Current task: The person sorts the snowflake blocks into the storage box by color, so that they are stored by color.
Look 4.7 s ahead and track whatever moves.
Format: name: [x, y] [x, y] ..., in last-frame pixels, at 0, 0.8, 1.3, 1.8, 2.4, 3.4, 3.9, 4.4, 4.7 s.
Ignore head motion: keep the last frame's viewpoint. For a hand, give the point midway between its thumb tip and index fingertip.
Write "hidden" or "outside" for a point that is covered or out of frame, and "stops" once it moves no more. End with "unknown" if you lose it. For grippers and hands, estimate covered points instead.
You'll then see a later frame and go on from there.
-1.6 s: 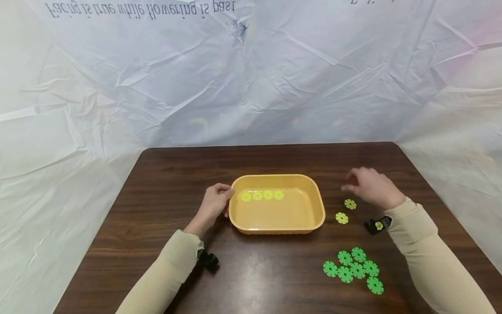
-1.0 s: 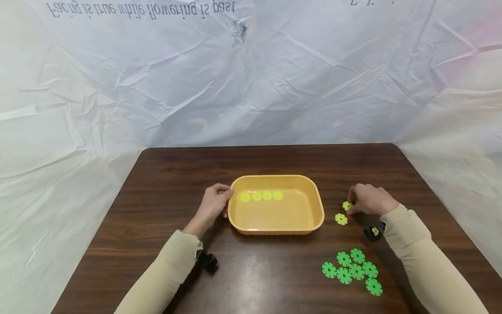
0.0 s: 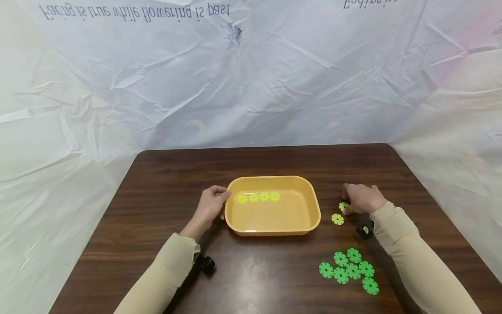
yellow snowflake block: [344, 207] [344, 207] [345, 207] [333, 181] [311, 177] [286, 198] stops
right hand: [347, 209] [347, 210] [349, 208] [339, 181] [318, 177] [287, 198] [287, 195] [288, 196] [286, 200]

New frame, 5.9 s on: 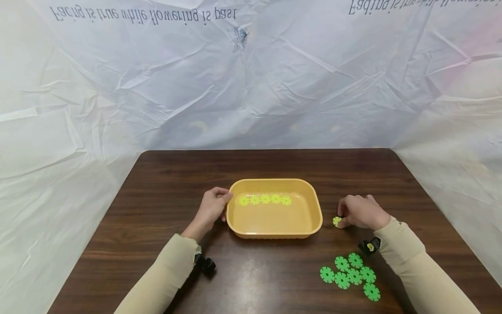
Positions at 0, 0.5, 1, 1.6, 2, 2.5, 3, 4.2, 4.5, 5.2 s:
yellow snowflake block: [337, 222] [338, 221] [338, 221] [335, 221] [336, 222] [335, 221] [334, 202] [303, 193] [300, 198] [297, 200]
right hand: [342, 225] [344, 225] [344, 224] [341, 224] [341, 225] [339, 220] [336, 199] [305, 200] [302, 204] [302, 206]

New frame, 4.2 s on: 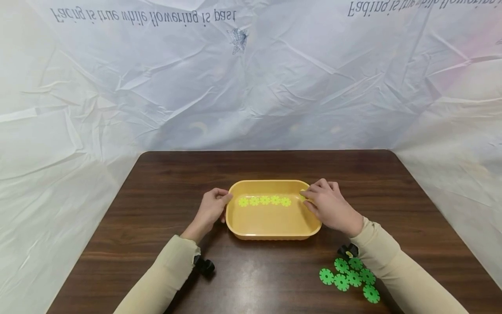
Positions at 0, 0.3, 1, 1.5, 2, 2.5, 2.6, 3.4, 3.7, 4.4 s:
right hand: [305, 201] [302, 205] [302, 207] [303, 211] [302, 196] [341, 202] [345, 213] [334, 242] [329, 261] [326, 279]

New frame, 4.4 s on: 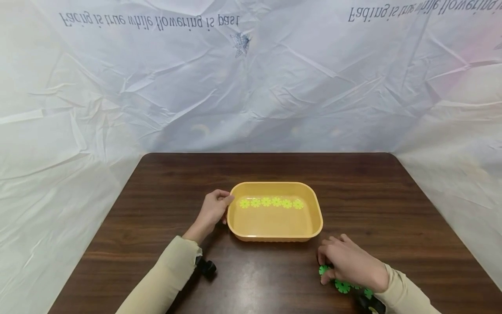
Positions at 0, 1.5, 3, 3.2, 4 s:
green snowflake block: [325, 271] [295, 226] [252, 216] [248, 219] [241, 217]
right hand: [326, 280] [297, 227] [252, 216] [251, 217] [245, 225]

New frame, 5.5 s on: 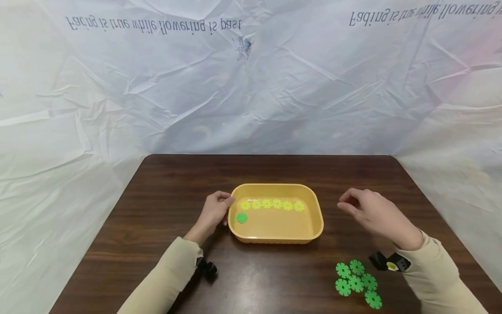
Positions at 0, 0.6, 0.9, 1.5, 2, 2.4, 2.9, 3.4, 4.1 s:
green snowflake block: [357, 267] [356, 267] [355, 266] [355, 264] [355, 263] [356, 256] [341, 211] [302, 199] [262, 207]
right hand: [341, 208] [360, 263] [359, 267] [360, 268] [359, 267] [360, 257] [347, 214] [307, 200] [266, 208]

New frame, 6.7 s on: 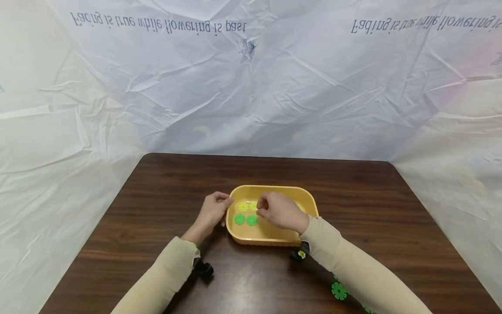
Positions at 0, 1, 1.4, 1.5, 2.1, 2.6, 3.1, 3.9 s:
right hand: [258, 213] [339, 199] [350, 227] [350, 239] [338, 275] [339, 283] [340, 282] [341, 280]

